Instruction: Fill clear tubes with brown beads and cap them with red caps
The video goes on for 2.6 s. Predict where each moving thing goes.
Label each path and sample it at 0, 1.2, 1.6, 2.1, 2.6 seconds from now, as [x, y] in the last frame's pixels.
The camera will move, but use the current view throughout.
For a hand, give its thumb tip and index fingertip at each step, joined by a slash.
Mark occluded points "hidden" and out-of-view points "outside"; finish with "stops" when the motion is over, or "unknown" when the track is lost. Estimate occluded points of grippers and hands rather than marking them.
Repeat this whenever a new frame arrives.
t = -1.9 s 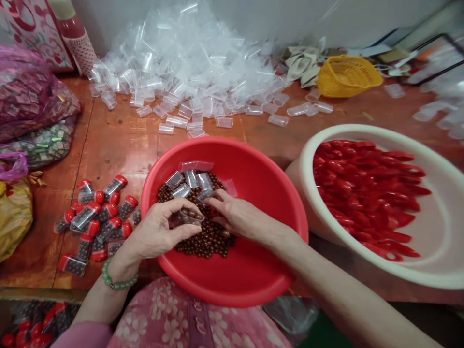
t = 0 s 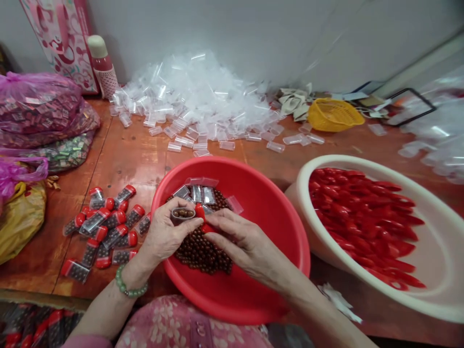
clear tube of brown beads: [182, 216] [196, 222] [191, 222] [185, 219] [186, 221]
red cap: [202, 216] [210, 203] [196, 205] [189, 199] [189, 204]
left hand: [205, 220]/[196, 216] [213, 228]/[211, 222] [206, 225]/[206, 232] [189, 204]/[199, 218] [176, 187]/[208, 213]
right hand: [208, 232]/[195, 224] [215, 204]/[212, 196] [197, 206]/[196, 202] [176, 232]/[184, 194] [178, 229]/[181, 199]

